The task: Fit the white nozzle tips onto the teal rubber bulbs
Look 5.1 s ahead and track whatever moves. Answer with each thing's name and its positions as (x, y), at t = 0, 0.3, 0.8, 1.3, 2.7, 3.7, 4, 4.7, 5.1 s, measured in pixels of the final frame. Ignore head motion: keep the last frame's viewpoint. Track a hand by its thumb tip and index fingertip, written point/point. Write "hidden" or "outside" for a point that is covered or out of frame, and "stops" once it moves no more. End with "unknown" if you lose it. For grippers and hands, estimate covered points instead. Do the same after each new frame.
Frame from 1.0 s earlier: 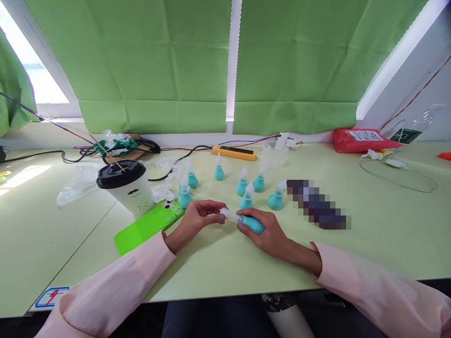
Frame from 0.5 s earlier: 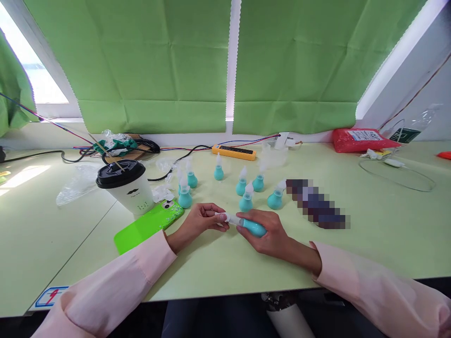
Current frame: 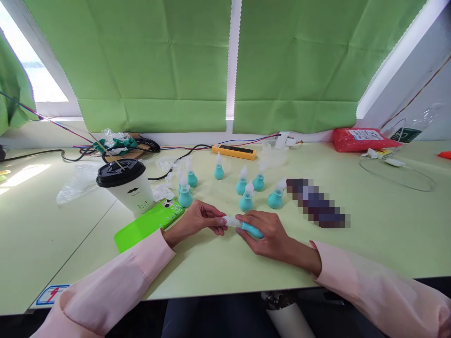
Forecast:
teal rubber bulb: (252, 230) (252, 229) (252, 227) (253, 229) (212, 187) stops
teal rubber bulb: (185, 199) (185, 199) (185, 199) (185, 199) (185, 199) (186, 199) (186, 199) (193, 199) (197, 195)
white nozzle tip: (225, 221) (226, 222) (228, 222) (226, 215) (217, 178) (210, 176) stops
left hand: (226, 223)/(229, 221) (227, 227)/(230, 222) (229, 222)/(231, 219) (228, 216)/(229, 215) (219, 185)/(219, 175) (202, 183)/(180, 158) (190, 176)/(184, 170) (197, 169)/(195, 164) (207, 163)/(204, 157)
right hand: (240, 230)/(235, 219) (239, 232)/(234, 221) (235, 228)/(231, 223) (237, 223)/(236, 224) (251, 203)/(255, 181) (243, 205)/(245, 200) (243, 204)/(245, 200) (238, 205)/(239, 197) (238, 205)/(239, 197)

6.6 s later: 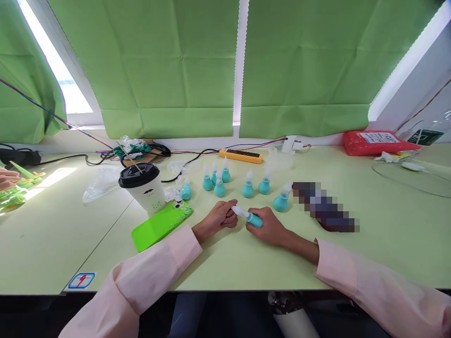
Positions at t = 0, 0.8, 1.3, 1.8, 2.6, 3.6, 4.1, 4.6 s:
teal rubber bulb: (254, 220) (251, 213) (252, 213) (251, 218) (251, 221) (252, 217) (255, 215) (249, 228)
left hand: (238, 200)/(226, 214) (238, 201)/(234, 204) (244, 209)/(242, 209) (240, 209)/(241, 206) (237, 212)/(241, 211) (238, 200)/(238, 206) (221, 204)/(224, 205) unknown
right hand: (251, 224)/(258, 225) (245, 213)/(244, 209) (243, 218)/(245, 211) (242, 218)/(245, 213) (242, 219)/(247, 217) (247, 212)/(244, 211) (244, 219)/(248, 220) (238, 235)/(243, 235)

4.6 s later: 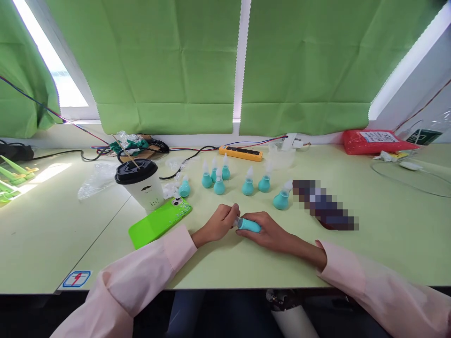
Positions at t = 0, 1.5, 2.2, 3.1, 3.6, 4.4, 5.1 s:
teal rubber bulb: (219, 188) (220, 187) (252, 214) (256, 211) (255, 210) (252, 211) (251, 210)
teal rubber bulb: (250, 225) (251, 199) (254, 195) stops
white nozzle tip: (219, 175) hidden (229, 201) hidden hidden hidden hidden
right hand: (239, 233)/(243, 233) (246, 205)/(249, 190) (246, 216)/(242, 204) (248, 213)/(250, 204) stops

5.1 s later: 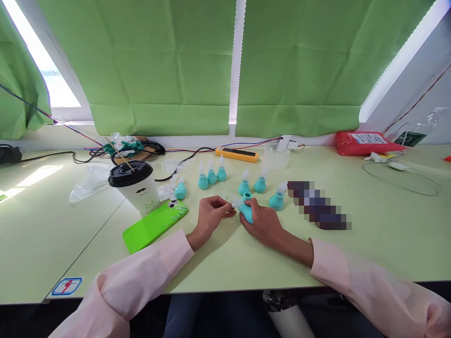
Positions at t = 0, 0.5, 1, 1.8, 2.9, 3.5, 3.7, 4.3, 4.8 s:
teal rubber bulb: (247, 212) (247, 212) (251, 208) (248, 221) (261, 195) stops
teal rubber bulb: (276, 201) (276, 201) (276, 201) (276, 201) (276, 201) (276, 201) (276, 201) (268, 186) (253, 225)
white nozzle tip: (283, 187) (283, 187) (283, 187) (283, 187) hidden hidden hidden (311, 187) (238, 212)
left hand: (235, 205)/(232, 208) (235, 204)/(227, 202) (230, 202)/(220, 199) (239, 208)/(232, 218) (231, 202)/(229, 196) (225, 204)/(224, 200) (220, 202)/(218, 199) (233, 202)/(230, 201) (246, 212)/(233, 227)
right hand: (242, 213)/(245, 204) (244, 212)/(246, 207) (246, 208)/(250, 200) (237, 221)/(241, 224) (254, 197)/(258, 191) (268, 185)/(271, 179) (274, 181)/(288, 165) (280, 188)/(285, 180) (240, 223)/(238, 208)

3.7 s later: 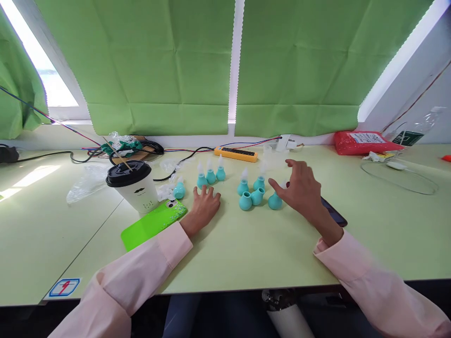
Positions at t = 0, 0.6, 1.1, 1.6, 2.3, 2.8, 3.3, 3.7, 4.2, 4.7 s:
teal rubber bulb: (275, 201) (267, 185) (252, 224) (256, 223) (254, 227) (250, 225) (249, 229) (257, 220) (246, 219) (260, 210)
white nozzle tip: hidden (309, 187) (236, 212) (213, 198) hidden hidden hidden hidden hidden hidden
left hand: (219, 201)/(217, 199) (231, 202)/(228, 201) (244, 212)/(232, 227) (220, 197)/(214, 197) (239, 211)/(238, 212) (238, 208)/(239, 208) (237, 215)/(235, 215) (228, 208)/(228, 210) (228, 202)/(229, 208) (230, 200)/(222, 215)
right hand: (273, 180)/(286, 164) (278, 187)/(284, 179) (239, 223)/(237, 207) (248, 224)/(249, 223) (244, 213)/(246, 214) (242, 210)/(246, 213) (240, 213)/(244, 216) (252, 206)/(254, 205) (235, 222)/(238, 222) (249, 214)/(250, 211)

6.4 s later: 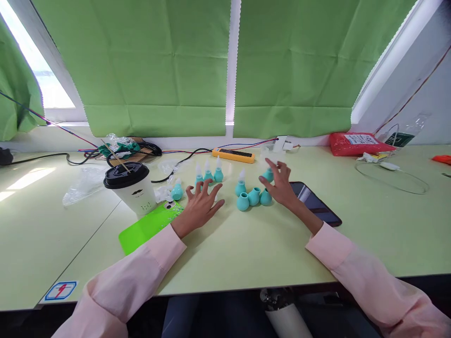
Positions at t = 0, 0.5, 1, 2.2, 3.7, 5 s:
teal rubber bulb: (268, 176) (245, 215) (246, 214) (248, 218) (248, 220) (241, 229)
left hand: (223, 200)/(223, 187) (235, 209)/(227, 219) (222, 204)/(218, 202) (236, 210)/(237, 216) (225, 209)/(223, 213) (235, 221)/(224, 229)
right hand: (264, 176)/(266, 160) (243, 219)/(231, 220) (243, 219)/(230, 204) (240, 215)/(241, 210) (243, 210)/(243, 199) (233, 233)/(238, 236)

